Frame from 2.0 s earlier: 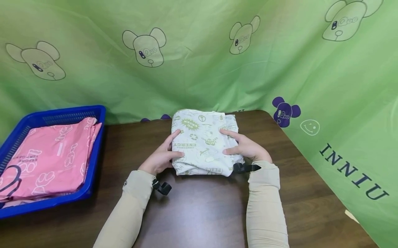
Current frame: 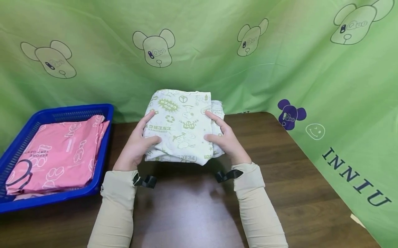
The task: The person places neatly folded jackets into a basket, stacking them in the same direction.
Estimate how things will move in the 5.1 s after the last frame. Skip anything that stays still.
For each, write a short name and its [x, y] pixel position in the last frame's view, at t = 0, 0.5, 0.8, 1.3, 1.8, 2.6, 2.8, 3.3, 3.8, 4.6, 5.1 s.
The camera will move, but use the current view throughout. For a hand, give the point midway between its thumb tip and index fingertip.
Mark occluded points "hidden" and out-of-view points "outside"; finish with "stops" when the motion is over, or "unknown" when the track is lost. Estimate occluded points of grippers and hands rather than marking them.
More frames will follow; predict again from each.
folded white jacket with green print: [182, 127] [170, 128] [158, 129] [132, 127] [96, 125] [49, 140] [47, 147] [52, 150] [51, 150] [45, 151] [44, 151]
left hand: [168, 125] [156, 126] [144, 126] [114, 127] [75, 128] [21, 140] [21, 146] [34, 147] unknown
right hand: [216, 124] [205, 128] [195, 130] [170, 128] [141, 127] [100, 139] [99, 143] [105, 142] [104, 134] [108, 129] [102, 134]

